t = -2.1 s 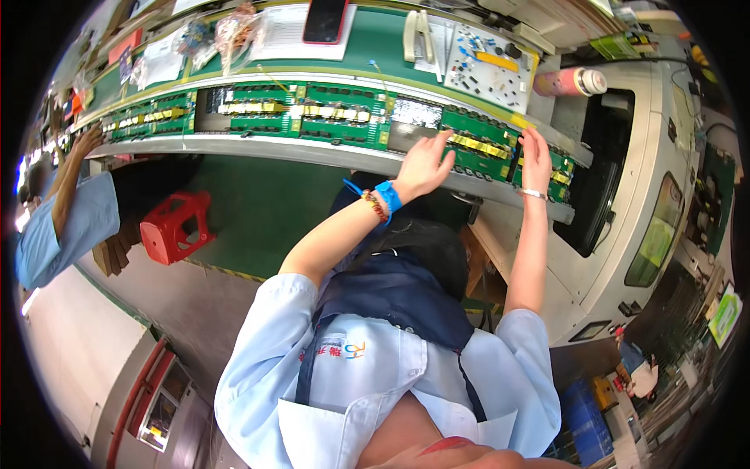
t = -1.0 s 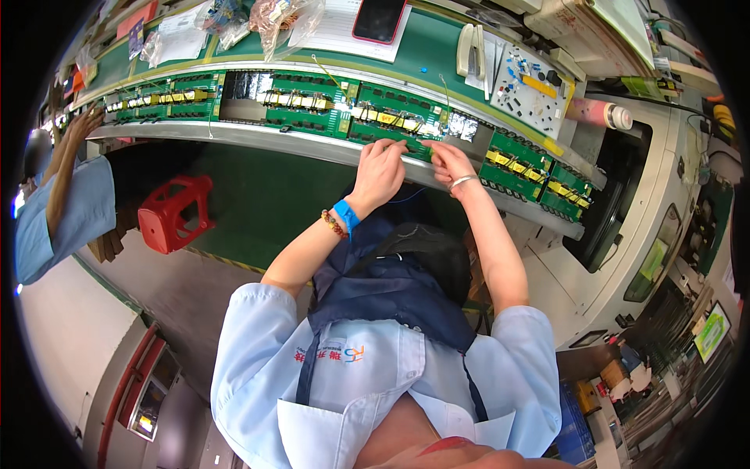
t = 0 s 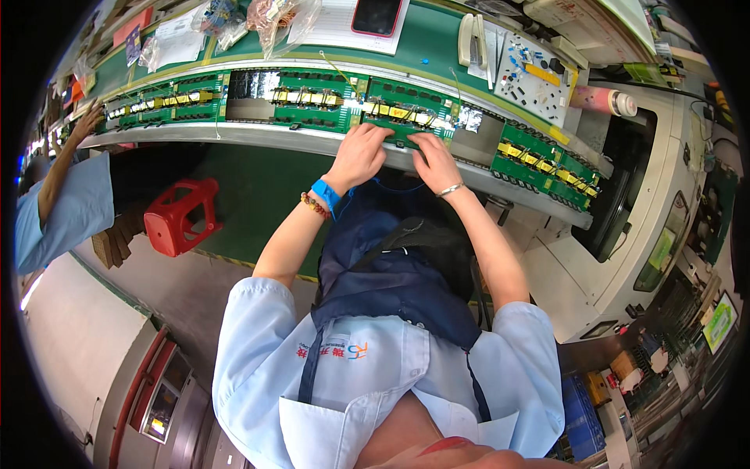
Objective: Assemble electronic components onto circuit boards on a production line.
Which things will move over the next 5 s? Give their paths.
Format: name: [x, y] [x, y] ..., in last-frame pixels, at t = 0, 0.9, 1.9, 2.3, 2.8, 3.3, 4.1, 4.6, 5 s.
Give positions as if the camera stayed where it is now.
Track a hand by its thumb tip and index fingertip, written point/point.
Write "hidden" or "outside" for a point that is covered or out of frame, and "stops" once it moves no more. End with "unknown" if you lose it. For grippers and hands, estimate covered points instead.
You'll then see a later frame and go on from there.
green circuit board with yellow transformers: [407, 115] [412, 117] [424, 122] stops
left hand: [380, 147]/[389, 133] [373, 170]/[381, 153] [406, 179]/[411, 167] [416, 175]/[422, 163] [423, 184]/[432, 170] [405, 96]/[408, 100] [400, 98]/[401, 84] [408, 98]/[414, 81] [406, 95]/[413, 80]
right hand: [414, 154]/[411, 138] [429, 178]/[430, 152] [462, 151]/[460, 140] [460, 112]/[466, 96] [466, 128]/[459, 113] [438, 104]/[423, 104] [467, 120]/[464, 97] [469, 121]/[468, 97] [547, 174]/[550, 155]

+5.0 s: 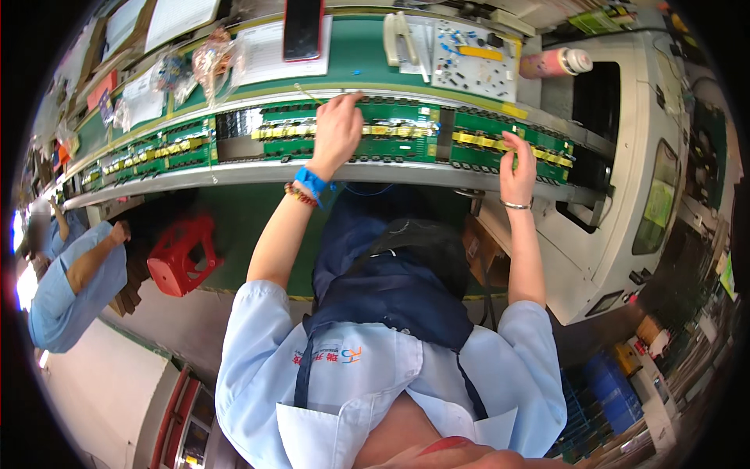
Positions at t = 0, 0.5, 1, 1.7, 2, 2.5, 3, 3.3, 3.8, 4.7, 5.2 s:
green circuit board with yellow transformers: [548, 156] [549, 159] [560, 159] [590, 165] [588, 167] [606, 182] hidden hidden hidden hidden hidden
green circuit board with yellow transformers: [484, 141] [484, 141] [484, 141] [491, 143] [494, 143] [538, 154] [541, 141] hidden hidden hidden hidden
green circuit board with yellow transformers: [396, 130] [396, 130] [396, 129] [410, 132] [413, 132] [457, 139] [463, 138] [463, 138] hidden hidden hidden
left hand: [357, 111]/[360, 96] [346, 135]/[345, 117] [358, 135]/[356, 121] [362, 140]/[355, 129] [365, 140]/[357, 132] [417, 148]/[407, 136] [348, 185]/[344, 174] [297, 228]/[294, 220] [265, 249]/[262, 244] [271, 234]/[282, 233] [271, 231]/[273, 232]
right hand: [508, 153]/[506, 134] [524, 153]/[547, 139] [540, 156]/[564, 145] [581, 168]/[604, 164] [573, 163]/[595, 158] [500, 108]/[502, 91] [426, 86]/[434, 83] [426, 64]/[433, 63] [205, 164]/[211, 159] [253, 223]/[254, 224] [252, 219]/[254, 221]

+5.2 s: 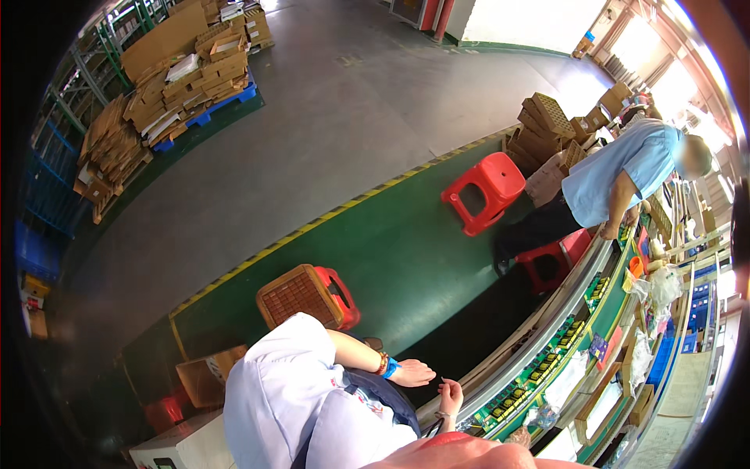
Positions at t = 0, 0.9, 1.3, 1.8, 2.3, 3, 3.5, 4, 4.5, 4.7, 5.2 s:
left hand: [428, 384]/[426, 379] [435, 372]/[442, 366] [432, 382]/[436, 376] [425, 381]/[427, 377] [427, 382]/[426, 378] [422, 387]/[428, 382] [413, 403]/[424, 404] [414, 360]/[419, 356] [390, 328]/[393, 323] [389, 326]/[393, 321] [401, 335]/[407, 335]
right hand: [446, 382]/[444, 379] [444, 370]/[455, 362] [429, 370]/[453, 355] [425, 372]/[442, 354] [424, 372]/[440, 354] [421, 374]/[441, 361] [416, 398]/[436, 393] [424, 397]/[439, 393] [634, 323]/[645, 315] [634, 312]/[642, 309] [449, 365]/[455, 360]

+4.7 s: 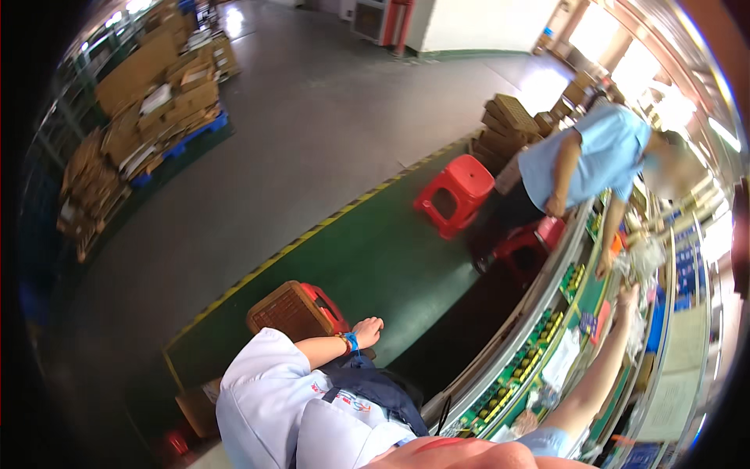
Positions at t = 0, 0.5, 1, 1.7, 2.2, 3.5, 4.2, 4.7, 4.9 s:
left hand: [376, 332]/[379, 327] [390, 339]/[395, 338] [412, 372]/[415, 375] [391, 468]/outside [386, 465]/outside [394, 452]/[404, 457] [391, 450]/[394, 451] [397, 449]/[404, 456] [399, 452]/[404, 459]
right hand: [614, 277]/[622, 273] [442, 362]/[447, 356] [423, 409]/[428, 407] outside outside/[387, 466] [508, 462]/[523, 457] [525, 447]/[540, 439] outside outside

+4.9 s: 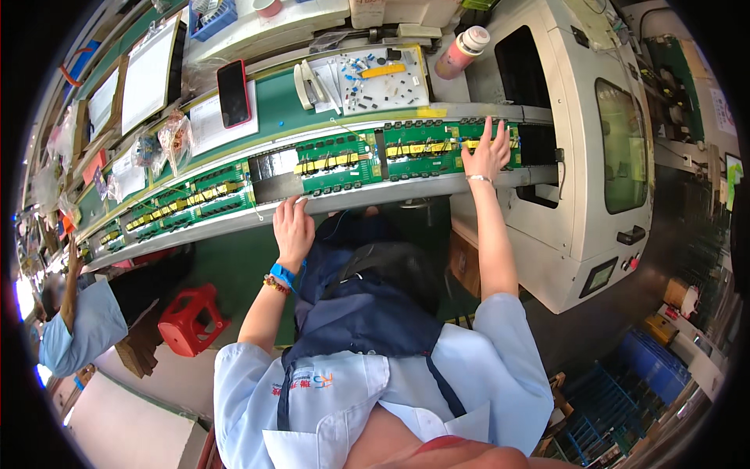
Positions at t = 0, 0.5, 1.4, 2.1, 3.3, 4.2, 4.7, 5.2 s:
green circuit board with yellow transformers: [490, 145] [502, 142] [528, 140] [534, 136] hidden hidden hidden hidden
green circuit board with yellow transformers: [336, 162] [336, 162] [341, 162] [344, 163] [354, 162] [366, 155] stops
left hand: [304, 214]/[304, 199] [305, 202]/[306, 188] [294, 149]/[295, 145] [296, 136]/[313, 137] [317, 155]/[316, 141] [344, 158]/[330, 158] [347, 153]/[332, 154] [340, 157]/[329, 157]
right hand: [466, 147]/[490, 118] [481, 145]/[498, 114] [518, 147]/[537, 117] [370, 138]/[357, 138] [378, 136]/[368, 122] [360, 186]/[354, 177] [362, 183]/[357, 170] [367, 182]/[365, 169]

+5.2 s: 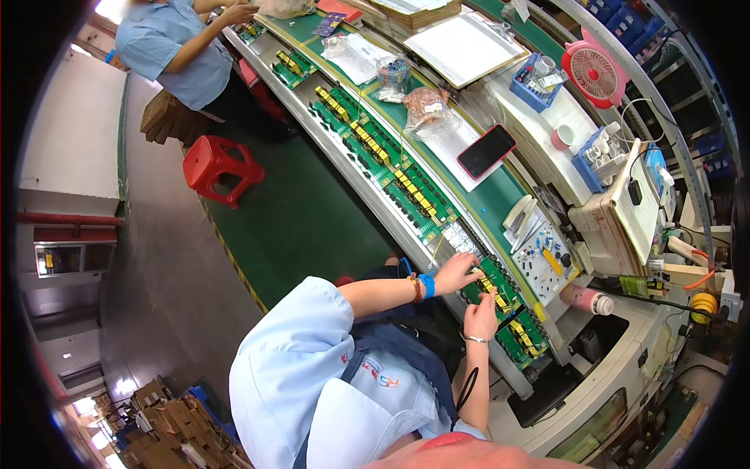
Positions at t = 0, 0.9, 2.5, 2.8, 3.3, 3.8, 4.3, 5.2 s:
green circuit board with yellow transformers: [492, 290] [497, 295] [504, 309] stops
left hand: [481, 275]/[475, 264] [476, 308]/[485, 299] [477, 328]/[488, 324] [471, 322]/[482, 318] [449, 314]/[462, 309] [445, 312]/[460, 307] [441, 320]/[454, 316] [438, 277]/[444, 268]
right hand: [474, 306]/[481, 298] [475, 315]/[483, 308] [487, 335]/[493, 333] [494, 338]/[500, 333] [477, 341]/[483, 332] [478, 350]/[484, 341] [495, 335]/[499, 328] [489, 244]/[492, 245]

